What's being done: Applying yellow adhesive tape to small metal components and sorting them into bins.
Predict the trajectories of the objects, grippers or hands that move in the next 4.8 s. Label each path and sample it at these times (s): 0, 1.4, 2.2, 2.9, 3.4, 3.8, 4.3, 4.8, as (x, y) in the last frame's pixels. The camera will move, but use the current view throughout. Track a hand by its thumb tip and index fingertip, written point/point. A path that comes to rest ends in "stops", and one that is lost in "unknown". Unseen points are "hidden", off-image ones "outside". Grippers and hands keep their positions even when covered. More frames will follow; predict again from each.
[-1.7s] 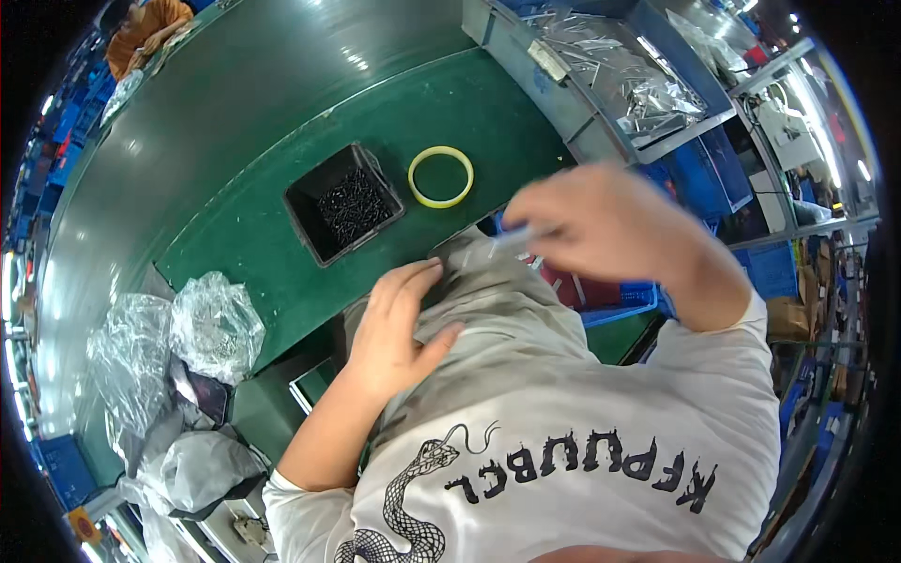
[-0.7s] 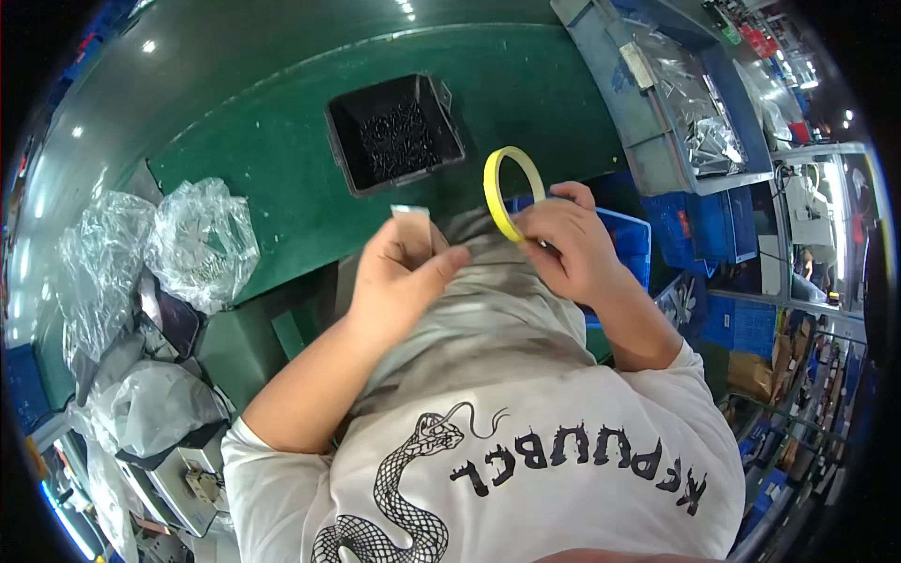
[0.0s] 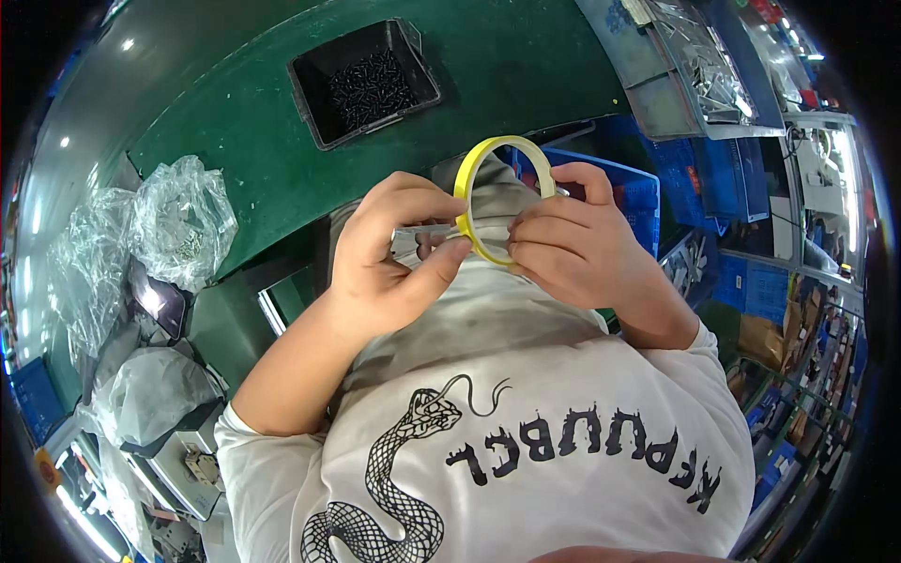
flat silver metal strip: (425, 236) (428, 246) (431, 256) (450, 245) (439, 220) (436, 217) (421, 193) (444, 207)
left hand: (458, 245)/(456, 207) (428, 238)/(444, 213) (437, 231)/(447, 214) (447, 245)/(445, 228) (447, 245)/(448, 230) (440, 242)/(438, 232) (436, 198)/(433, 190) (452, 213)/(455, 207)
right hand: (517, 262)/(516, 251) (518, 264)/(515, 259) (520, 265)/(519, 261) (490, 245)/(498, 230) (488, 226)/(480, 222) (472, 236)/(478, 228) (488, 213)/(485, 202) (483, 202)/(484, 196)

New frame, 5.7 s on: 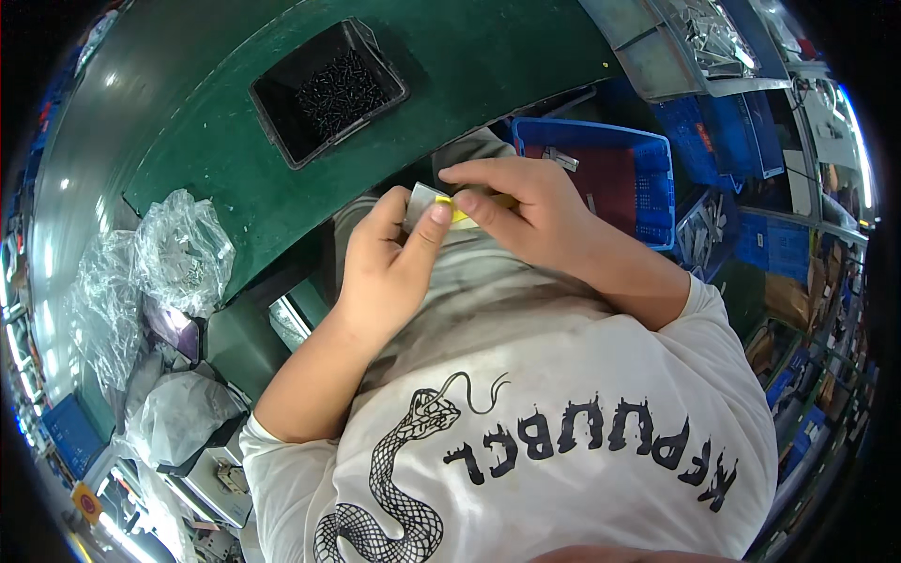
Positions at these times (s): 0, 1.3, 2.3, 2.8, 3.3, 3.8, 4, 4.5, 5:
yellow tape roll: (489, 204) (493, 172) (488, 179) (492, 165) (492, 164) (487, 170) (488, 155) (436, 29) (444, 54)
flat silver metal strip: (421, 213) (414, 223) (397, 212) (394, 214) (399, 223) (403, 241) (403, 232) (371, 140) (367, 129)
left hand: (442, 209)/(430, 231) (422, 201)/(440, 206) (424, 208)/(402, 192) (392, 189)/(399, 184) (393, 193)/(401, 188) (396, 186)/(409, 191) (389, 171)/(401, 179) (339, 46)/(347, 70) (337, 47)/(345, 71)
right hand: (459, 201)/(452, 177) (478, 208)/(459, 184) (474, 214)/(454, 187) (481, 205)/(458, 175) (482, 205)/(458, 175) (483, 212)/(454, 187) (484, 201)/(453, 172) (423, 60)/(392, 51) (433, 82)/(406, 69)

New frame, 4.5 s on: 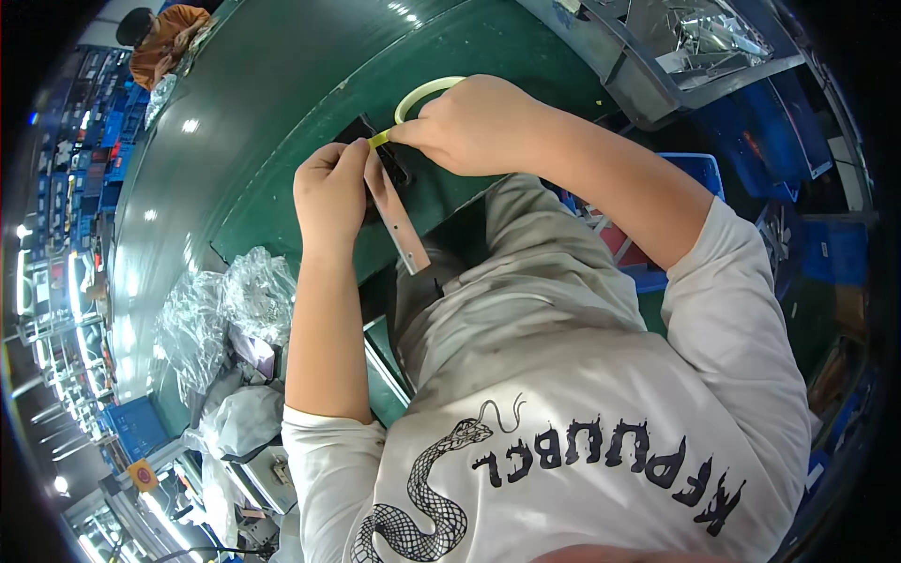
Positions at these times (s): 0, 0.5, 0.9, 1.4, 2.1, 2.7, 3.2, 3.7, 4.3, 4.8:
yellow tape roll: (434, 108) (457, 121) (468, 127) (468, 126) (468, 126) (468, 126) (468, 126) (468, 126) (469, 126) (466, 183)
flat silver metal strip: (396, 211) (394, 201) (383, 251) (421, 264) (604, 215) hidden hidden hidden hidden hidden
flat silver metal strip: hidden hidden hidden hidden hidden hidden hidden (544, 153) (413, 242) (398, 259)
left hand: (357, 139)/(369, 157) (359, 138)/(370, 155) (367, 200)/(367, 202) (384, 221)/(420, 226) (460, 278)/(434, 216) (451, 269)/(452, 249) (451, 264)/(449, 249) (458, 281)/(459, 245) (414, 239)/(437, 233) (432, 258)/(438, 243)
right hand: (421, 143)/(397, 138) (446, 151)/(424, 142) (472, 178)/(444, 148) (459, 288)/(461, 265) (598, 234)/(600, 223) (623, 7)/(653, 24) (629, 11)/(649, 23) (541, 180)/(575, 184) (478, 151)/(471, 134) (495, 219)/(480, 213)

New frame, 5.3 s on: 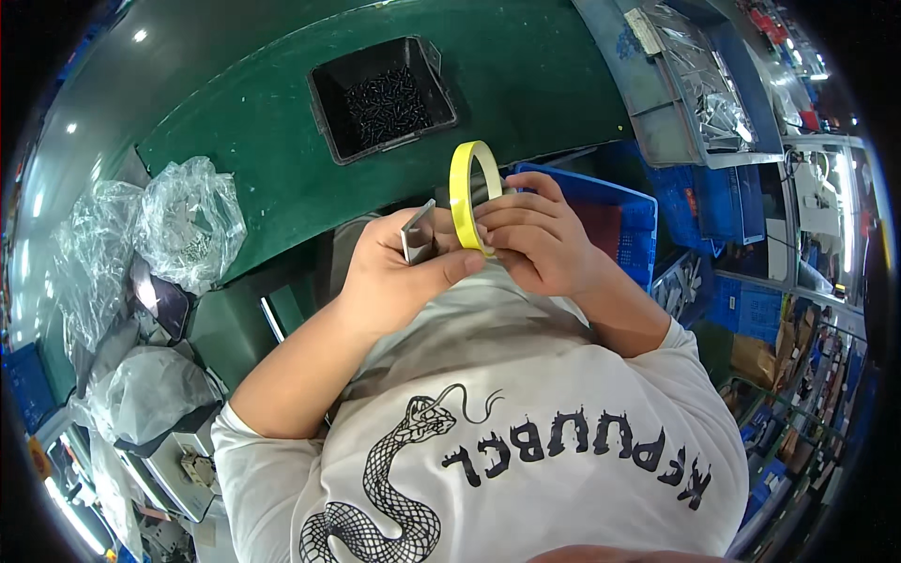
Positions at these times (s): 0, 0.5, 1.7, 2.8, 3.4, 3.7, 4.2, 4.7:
yellow tape roll: (476, 197) (497, 216) (504, 215) (501, 221) (495, 219) (502, 200) stops
flat silver metal strip: (418, 232) (418, 229) (422, 276) (433, 258) (439, 269) (440, 267) (423, 237) (424, 214)
left hand: (476, 261)/(475, 233) (480, 258)/(467, 220) (471, 270)/(466, 252) (445, 254)/(444, 235) (430, 253)/(435, 241) (449, 272)/(444, 247) (448, 254)/(444, 247) (429, 204)/(435, 202)
right hand: (497, 242)/(491, 238) (478, 271)/(486, 261) (480, 278)/(486, 257) (496, 272)/(505, 261) (492, 273)/(494, 261) (485, 256)/(490, 234) (479, 240)/(466, 224) (483, 227)/(483, 216)

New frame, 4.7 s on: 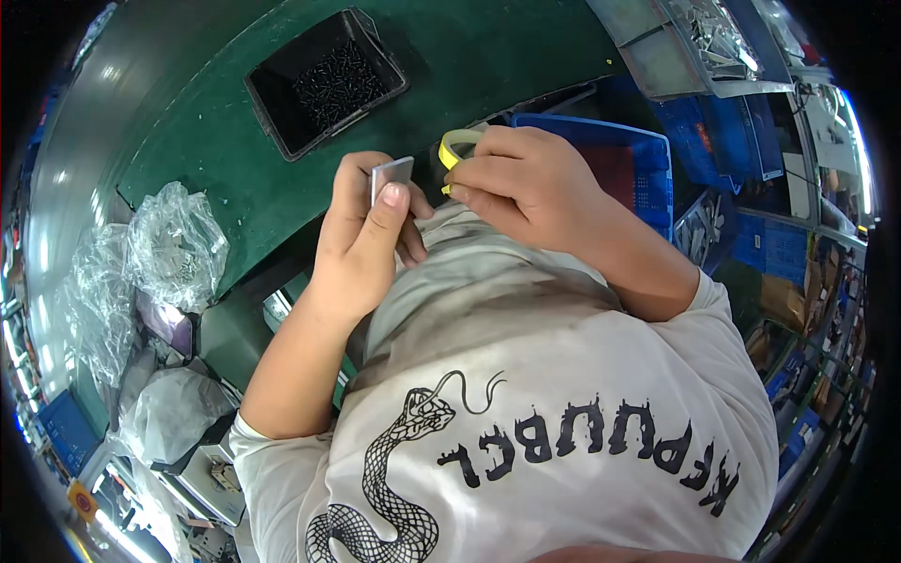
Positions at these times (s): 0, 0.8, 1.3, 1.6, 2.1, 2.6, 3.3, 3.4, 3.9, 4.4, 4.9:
yellow tape roll: (479, 158) (482, 164) (484, 170) (480, 179) (467, 163) (484, 167) (478, 169) (475, 167) (488, 164) (483, 163) (485, 116)
flat silver metal strip: (391, 193) (419, 199) (422, 196) (403, 200) (396, 189) (396, 197) (401, 186) (405, 186) (397, 200) (399, 208) (396, 200)
left hand: (393, 182)/(403, 177) (428, 202)/(425, 201) (434, 209)/(422, 198) (436, 212)/(402, 185) (408, 179)/(415, 169) (403, 184)/(422, 189) (416, 191)/(406, 173) (413, 187)/(408, 174) (385, 170)/(416, 177) (386, 173)/(422, 182) (382, 138)/(407, 153)
right hand: (462, 195)/(460, 182) (460, 188)/(462, 175) (454, 187)/(458, 169) (453, 197)/(437, 156) (476, 198)/(444, 170) (496, 195)/(459, 169) (487, 199)/(449, 172) (483, 198)/(445, 171) (498, 189)/(460, 158) (494, 187)/(455, 160) (491, 151)/(440, 135)

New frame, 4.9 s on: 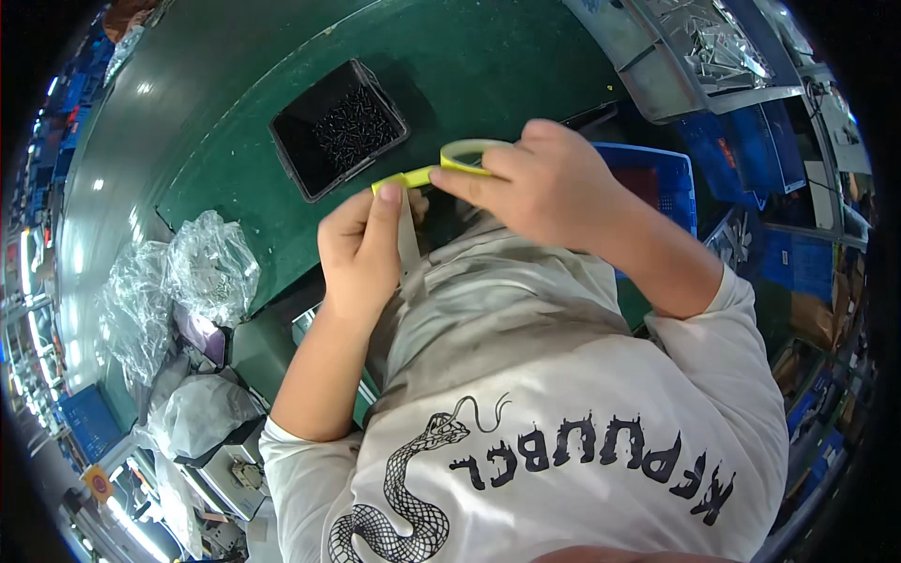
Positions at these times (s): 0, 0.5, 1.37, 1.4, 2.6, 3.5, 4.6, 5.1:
yellow tape roll: (481, 158) (438, 67) (468, 79) (471, 77) stops
flat silver metal strip: (405, 236) (403, 162) (374, 149) (368, 153) (509, 263) hidden hidden hidden
flat silver metal strip: hidden hidden hidden hidden hidden hidden (438, 250) (424, 216)
left hand: (390, 181)/(416, 193) (363, 94)/(364, 131) (335, 107)/(356, 127) (323, 114)/(348, 126) (506, 265)/(498, 198) (433, 244)/(433, 208) (397, 228)/(376, 166) (440, 235)/(433, 238)
right hand: (490, 189)/(441, 178) (435, 86)/(398, 80) (466, 127)/(434, 102) (470, 131)/(437, 103) (508, 267)/(512, 254) (671, 76)/(652, 58) (498, 313)/(493, 327) (465, 132)/(458, 101)

